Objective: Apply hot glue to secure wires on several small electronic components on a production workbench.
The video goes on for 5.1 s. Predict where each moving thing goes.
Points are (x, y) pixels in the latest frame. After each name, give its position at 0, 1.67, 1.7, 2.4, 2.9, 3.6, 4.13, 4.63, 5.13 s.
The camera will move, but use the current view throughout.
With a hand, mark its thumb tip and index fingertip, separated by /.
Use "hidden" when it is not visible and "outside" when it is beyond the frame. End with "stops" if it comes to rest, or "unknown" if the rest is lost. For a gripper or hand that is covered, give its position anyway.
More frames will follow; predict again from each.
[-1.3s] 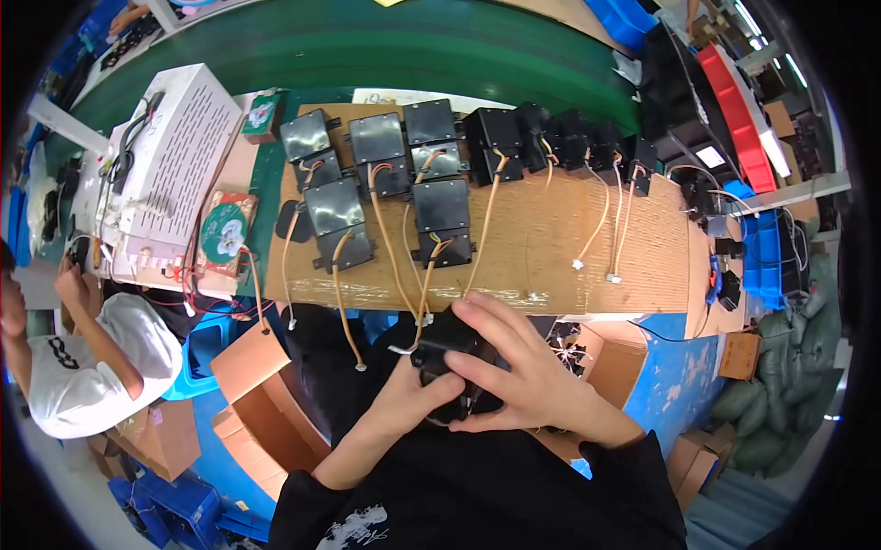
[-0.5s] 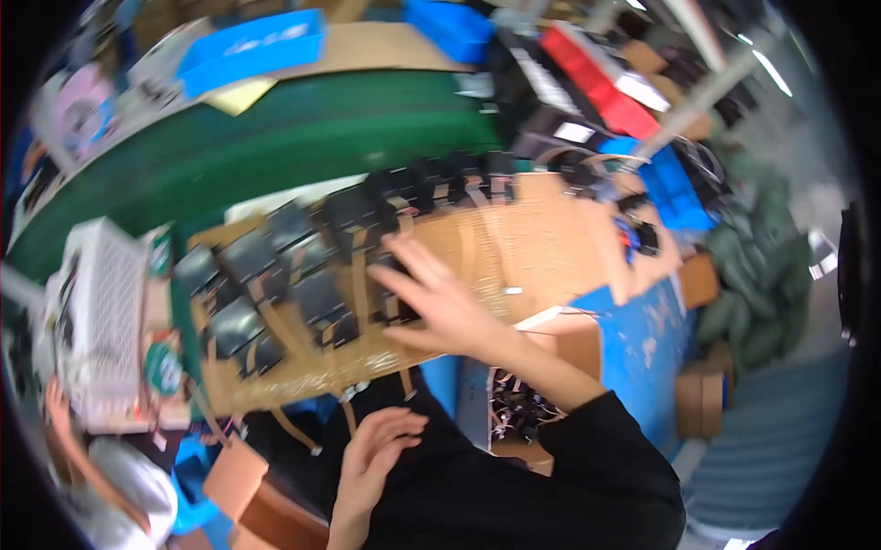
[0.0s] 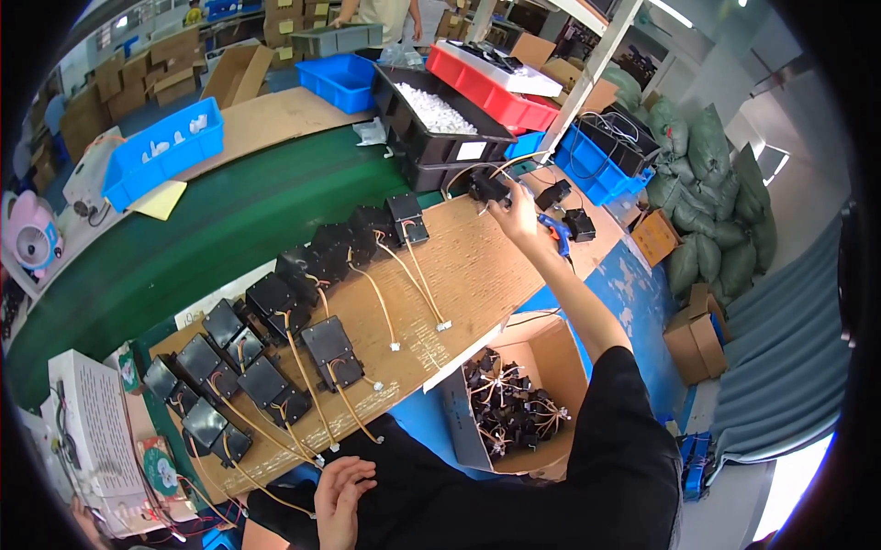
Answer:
black motor box with yellow cable: (496, 192) (275, 498) (274, 501) (251, 520) (248, 522) (382, 320) (366, 342) stops
black motor box with yellow cable: hidden (488, 199) (488, 199) (488, 199) (488, 199) (488, 199) (488, 199) (486, 178) (501, 178)
left hand: (357, 482)/(356, 457) (318, 504)/(256, 460) (317, 501)/(250, 462) (289, 535)/(228, 491) (271, 548)/(226, 493) (380, 474)/(357, 433) (377, 487)/(356, 452) (383, 485)/(366, 452) (387, 448)/(377, 425)
right hand: (496, 203)/(505, 186) (352, 485)/(304, 471) (356, 491)/(307, 477) (341, 508)/(298, 509) (366, 503)/(320, 490) (401, 365)/(374, 299) (403, 349)/(373, 304) (491, 191)/(489, 183) (475, 174)/(492, 154)

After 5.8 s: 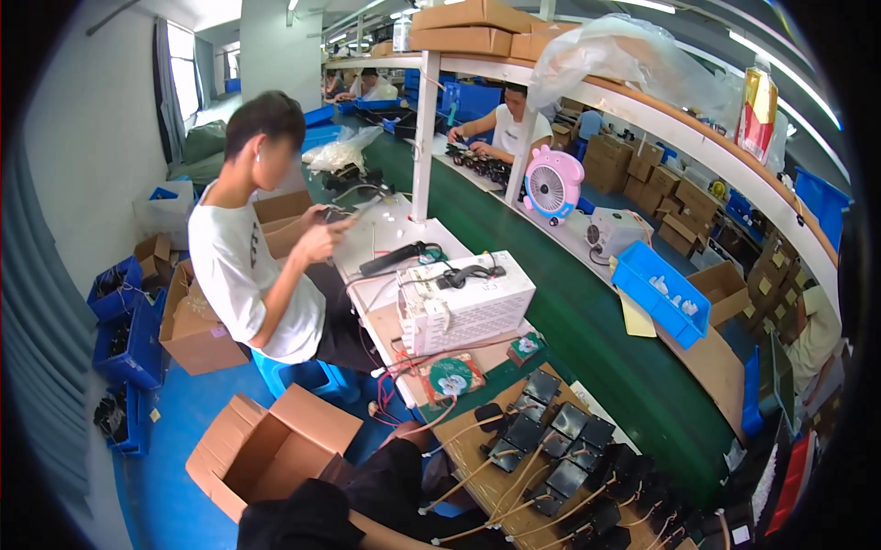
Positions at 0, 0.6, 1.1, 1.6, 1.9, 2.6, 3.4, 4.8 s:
black motor box with yellow cable: hidden hidden hidden (474, 517) (474, 502) (430, 468) (437, 458) (502, 461)
left hand: outside (453, 457)/(443, 457) outside (476, 504)/(484, 515) (471, 508)/(483, 486) (442, 496)/(436, 466) (437, 482)/(441, 467) (471, 457)/(469, 441)

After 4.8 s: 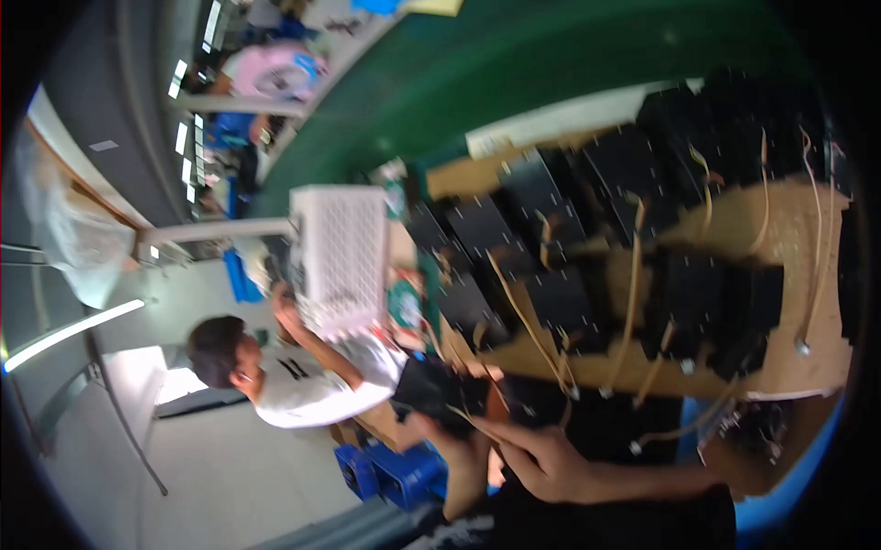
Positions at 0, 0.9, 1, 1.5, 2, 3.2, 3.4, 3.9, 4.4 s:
black motor box with yellow cable: (440, 392) (438, 428) (435, 427) (434, 435) (450, 445) (485, 404) (488, 399) stops
left hand: (416, 417)/(441, 365) (411, 451)/(439, 395) (407, 450)/(435, 397) (415, 473)/(440, 398) (427, 492)/(441, 401) (512, 432)/(487, 402) (511, 429)/(481, 398) (504, 425)/(480, 391) (501, 424)/(475, 392)
right hand: (509, 454)/(481, 427) (501, 485)/(467, 461) (504, 484)/(467, 460) (496, 456)/(489, 455) (495, 471)/(505, 486) (530, 439)/(521, 429) (535, 437)/(525, 422) (529, 446)/(511, 429) (527, 454)/(509, 428)

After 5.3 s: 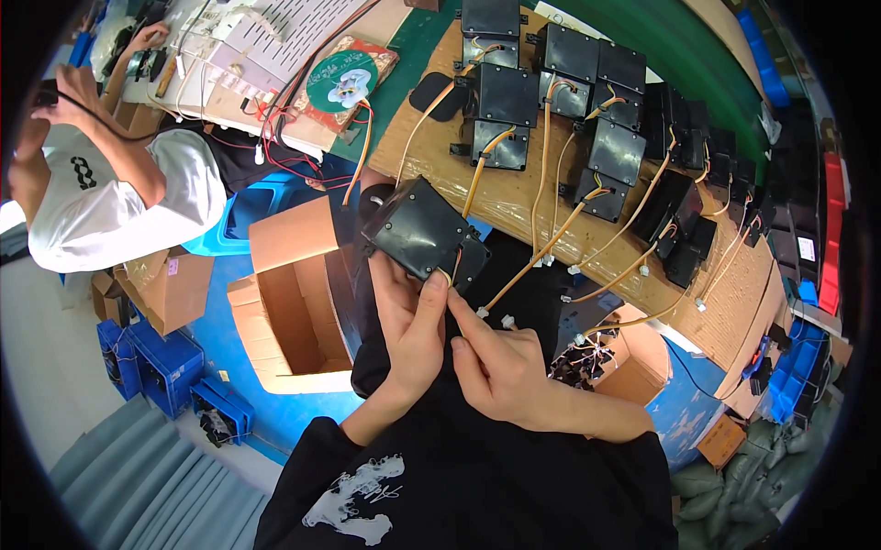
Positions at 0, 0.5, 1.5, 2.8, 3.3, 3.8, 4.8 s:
left hand: (441, 281)/(410, 230) (440, 284)/(409, 228) (435, 287)/(413, 228) (418, 277)/(398, 221) (432, 304)/(396, 239) (437, 291)/(396, 232) (451, 292)/(403, 234)
right hand: (460, 345)/(453, 298) (482, 347)/(463, 303) (481, 360)/(457, 311) (483, 343)/(461, 306) (482, 308)/(472, 300) (472, 297)/(458, 318) (466, 298)/(468, 331)

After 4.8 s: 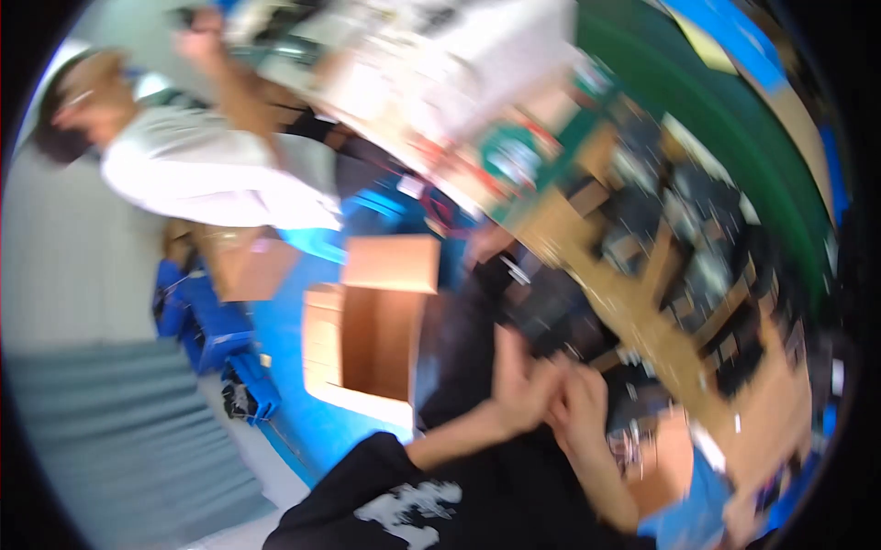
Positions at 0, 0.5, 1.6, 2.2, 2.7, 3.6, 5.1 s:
black motor box with yellow cable: (553, 312) (571, 298) (623, 342) (680, 351) (678, 359) (665, 356) (654, 350)
left hand: (555, 362)/(534, 304) (575, 328)/(556, 282) (594, 379)/(609, 319) (604, 381)/(600, 385) (609, 372)/(597, 379) (597, 374)/(582, 383) (586, 369)/(584, 364)
right hand: (562, 371)/(555, 398) (582, 345)/(577, 359) (608, 366)/(629, 318) (647, 369)/(683, 333) (641, 376)/(684, 345) (640, 373)/(675, 347) (602, 377)/(656, 332)

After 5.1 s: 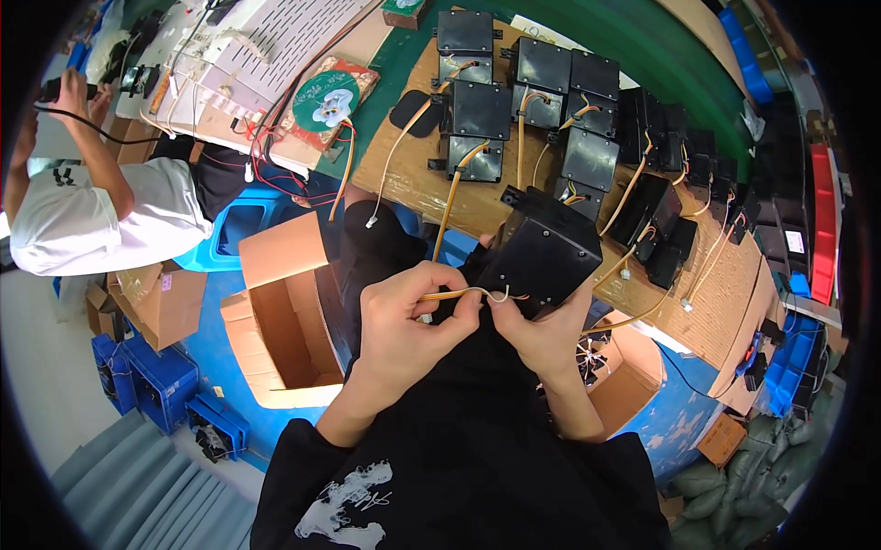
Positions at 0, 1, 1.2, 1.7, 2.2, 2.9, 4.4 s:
black motor box with yellow cable: (544, 254) (557, 244) (552, 249) (544, 255) (514, 256) (532, 253) (682, 275)
left hand: (468, 297)/(461, 293) (480, 291)/(471, 304) (474, 289)/(464, 303) (464, 293)/(453, 307) (459, 301)/(440, 312) (462, 296)/(448, 318) (544, 349)/(559, 343)
right hand: (492, 301)/(541, 233) (504, 287)/(560, 219) (501, 291)/(555, 220) (500, 300)/(547, 227) (488, 305)/(525, 231) (487, 290)/(535, 231) (687, 290)/(693, 284)

